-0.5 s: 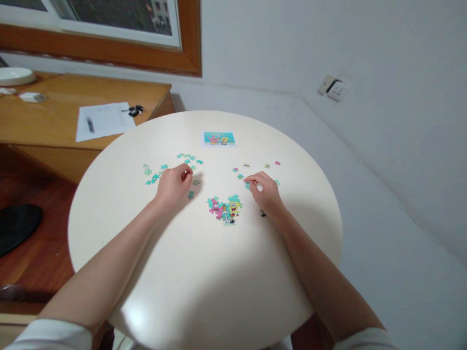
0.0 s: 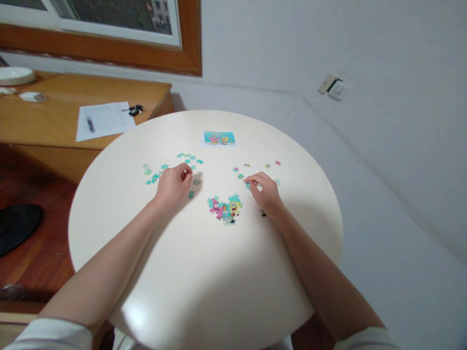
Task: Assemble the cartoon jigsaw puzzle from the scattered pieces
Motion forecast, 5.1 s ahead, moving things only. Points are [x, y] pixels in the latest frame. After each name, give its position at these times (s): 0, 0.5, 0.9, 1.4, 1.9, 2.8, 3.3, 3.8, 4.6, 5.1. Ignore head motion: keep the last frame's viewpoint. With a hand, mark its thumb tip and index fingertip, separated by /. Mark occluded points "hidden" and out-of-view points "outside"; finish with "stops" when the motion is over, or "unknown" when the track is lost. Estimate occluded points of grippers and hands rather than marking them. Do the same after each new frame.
left hand: [187, 176]/[192, 177] [187, 177]/[193, 178] [197, 186]/[205, 186] [210, 200]/[217, 201] [210, 201]/[215, 204] [205, 198]/[210, 205] [204, 200]/[207, 207] [204, 200]/[207, 207] [203, 199]/[207, 204] [205, 204]/[194, 205]
right hand: [253, 185]/[243, 184] [252, 186]/[243, 184] [252, 186]/[242, 185] [242, 192]/[235, 192] [240, 195]/[234, 196] [243, 194]/[235, 195] [242, 194]/[235, 196] [242, 194]/[235, 195] [244, 192]/[236, 195] [246, 196]/[240, 189]

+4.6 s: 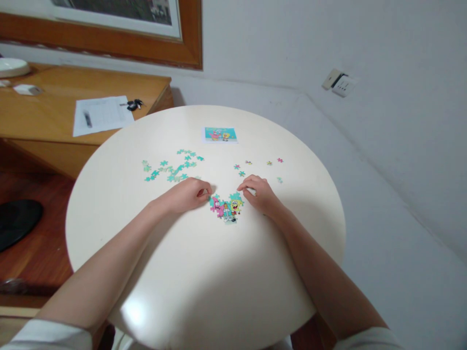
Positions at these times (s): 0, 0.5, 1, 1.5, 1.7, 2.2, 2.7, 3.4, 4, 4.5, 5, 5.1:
left hand: [203, 196]/[207, 202] [205, 202]/[194, 202] [206, 204]/[197, 204] [205, 202]/[196, 203] [204, 202]/[197, 203] [205, 202]/[197, 204] [198, 185]/[188, 190] [170, 167]/[167, 168] [166, 167]/[161, 166] [170, 170]/[166, 169] [217, 169]/[215, 172] [224, 168]/[224, 168]
right hand: [245, 190]/[237, 192] [247, 194]/[242, 187] [245, 201]/[238, 191] [245, 201]/[237, 192] [245, 201]/[237, 193] [245, 201]/[237, 193] [248, 188]/[243, 187] [258, 178]/[252, 178] [285, 166]/[280, 161] [298, 165]/[297, 162] [290, 170]/[287, 164] [289, 171]/[286, 165]

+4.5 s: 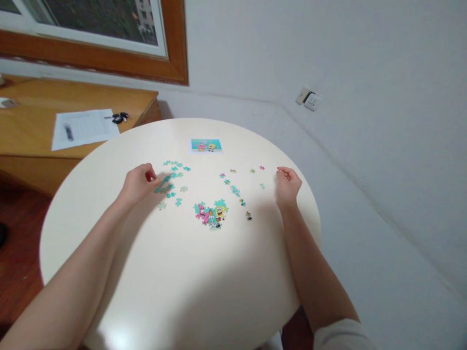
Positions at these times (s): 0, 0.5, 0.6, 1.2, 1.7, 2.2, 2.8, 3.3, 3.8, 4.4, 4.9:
pink and teal puzzle piece: [223, 175] [223, 175] [223, 175] [223, 174] [225, 172] [205, 184] [192, 212] stops
left hand: [157, 181]/[152, 181] [203, 178]/[202, 182] [211, 177]/[211, 177] [219, 177]/[222, 176] [220, 177]/[224, 173] [204, 185]/[204, 185] [197, 213]/[190, 211] stops
right hand: [277, 172]/[277, 169] [271, 177]/[269, 171] [270, 178]/[267, 172] [269, 178]/[266, 173] [268, 178]/[266, 173] stops

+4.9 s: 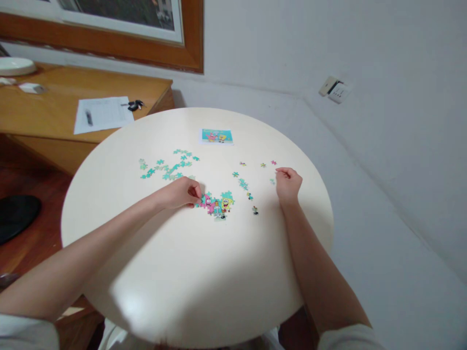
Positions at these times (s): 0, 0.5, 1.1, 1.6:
left hand: [202, 203]/[198, 200] [200, 202]/[198, 201] [200, 196]/[193, 197] [198, 183]/[195, 187]

